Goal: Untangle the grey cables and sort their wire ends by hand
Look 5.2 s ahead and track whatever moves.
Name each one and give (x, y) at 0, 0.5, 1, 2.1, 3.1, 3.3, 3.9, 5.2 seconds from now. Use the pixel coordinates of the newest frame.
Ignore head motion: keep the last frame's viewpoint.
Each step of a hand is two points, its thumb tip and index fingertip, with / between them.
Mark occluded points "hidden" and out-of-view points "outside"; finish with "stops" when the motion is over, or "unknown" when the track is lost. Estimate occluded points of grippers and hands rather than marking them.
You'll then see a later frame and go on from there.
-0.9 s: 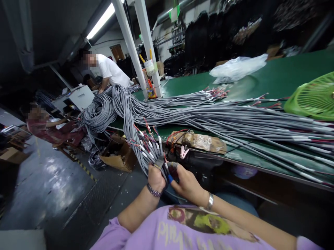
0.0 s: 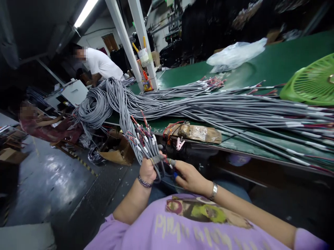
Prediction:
bundle of grey cables: (146, 146) (155, 152) (157, 152) (162, 151) (163, 150) (162, 148) (154, 148) (155, 150)
left hand: (163, 155)/(160, 149) (173, 164)/(171, 165) (176, 162)/(174, 159) (180, 165)/(177, 162) (179, 165)/(176, 160) (178, 162)/(175, 162) (173, 157)/(169, 160) (174, 159)/(169, 159)
right hand: (178, 176)/(168, 169) (180, 167)/(177, 168) (179, 164)/(177, 165) (177, 159)/(179, 163) (176, 158)/(180, 162) (176, 158)/(179, 160) (182, 157)/(182, 163) (175, 156)/(180, 161)

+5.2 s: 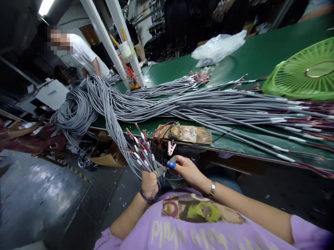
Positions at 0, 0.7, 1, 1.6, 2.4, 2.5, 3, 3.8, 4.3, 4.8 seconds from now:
bundle of grey cables: (145, 157) (148, 157) (144, 155) (151, 149) (152, 148) (152, 148) (147, 153) stops
left hand: (165, 166)/(160, 166) (169, 166)/(165, 165) (165, 165)/(160, 166) (171, 159)/(166, 158) (171, 159)/(166, 160) (172, 159)/(166, 159) (169, 164)/(165, 165) (170, 160)/(164, 160) stops
right hand: (167, 163)/(172, 167) (164, 164)/(169, 166) (172, 159)/(170, 162) (174, 143)/(167, 150) (172, 140)/(168, 146) (172, 139)/(168, 146) (174, 144)/(169, 148) (174, 142)/(166, 146) (175, 140)/(167, 145) (174, 143)/(169, 147)

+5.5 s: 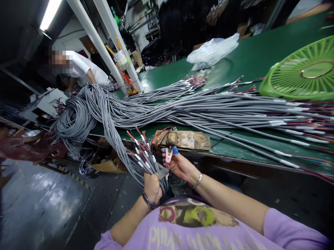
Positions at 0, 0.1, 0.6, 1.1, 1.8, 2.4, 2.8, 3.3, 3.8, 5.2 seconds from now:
bundle of grey cables: (146, 160) (146, 160) (142, 161) (146, 160) (141, 163) (143, 161) (143, 161) (142, 162) (144, 161) (139, 164)

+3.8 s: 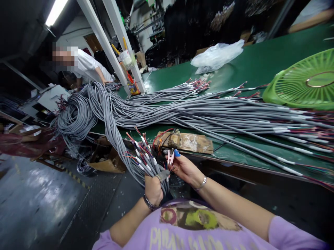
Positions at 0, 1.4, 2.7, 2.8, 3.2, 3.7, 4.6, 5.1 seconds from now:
bundle of grey cables: (146, 161) (141, 164) (140, 166) (141, 166) (150, 168) (144, 166) (151, 160) (146, 165)
left hand: (168, 170)/(164, 170) (166, 173)/(161, 172) (165, 173)/(160, 173) (166, 174)/(161, 173) (172, 180)/(168, 174) (167, 176)/(164, 174) (172, 169)/(165, 166) (168, 174)/(164, 171)
right hand: (173, 151)/(169, 154) (173, 153)/(168, 155) (180, 161)/(170, 165) (176, 175)/(167, 173) (166, 177)/(169, 179) (169, 175)/(171, 179) (174, 148)/(168, 154) (176, 174)/(173, 175)

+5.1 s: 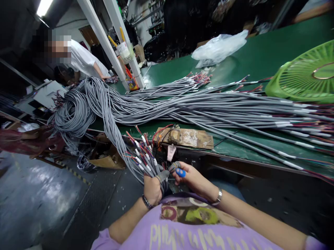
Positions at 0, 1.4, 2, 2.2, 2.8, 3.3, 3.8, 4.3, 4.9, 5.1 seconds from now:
left hand: (168, 170)/(163, 167) (165, 170)/(162, 169) (165, 173)/(160, 170) (165, 173)/(160, 169) (168, 176)/(162, 174) (165, 166)/(160, 167) (167, 162)/(162, 163) (169, 165)/(163, 165) (165, 165)/(160, 166) (165, 165)/(161, 166)
right hand: (176, 170)/(173, 171) (167, 170)/(169, 171) (169, 170)/(169, 164) (166, 170)/(169, 165) (167, 168)/(170, 165) (171, 147)/(168, 154) (173, 148)/(168, 151) stops

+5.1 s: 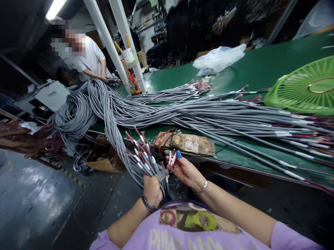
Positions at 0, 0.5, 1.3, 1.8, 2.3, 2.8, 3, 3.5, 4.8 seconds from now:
bundle of grey cables: (144, 161) (144, 164) (150, 166) (147, 167) (139, 164) (143, 165) (146, 165) (138, 164) (153, 157)
left hand: (166, 170)/(162, 170) (167, 173)/(161, 171) (171, 179)/(167, 173) (168, 179)/(163, 175) (164, 172)/(159, 172) (166, 173)/(161, 171) (168, 174)/(162, 171) (163, 172)/(159, 175) (172, 169)/(166, 170)
right hand: (175, 151)/(170, 155) (179, 152)/(172, 157) (170, 168)/(172, 175) (164, 176)/(170, 177) (170, 173)/(172, 176) (166, 174)/(169, 176) (166, 174)/(169, 175) (169, 174)/(171, 175) (176, 150)/(168, 156)

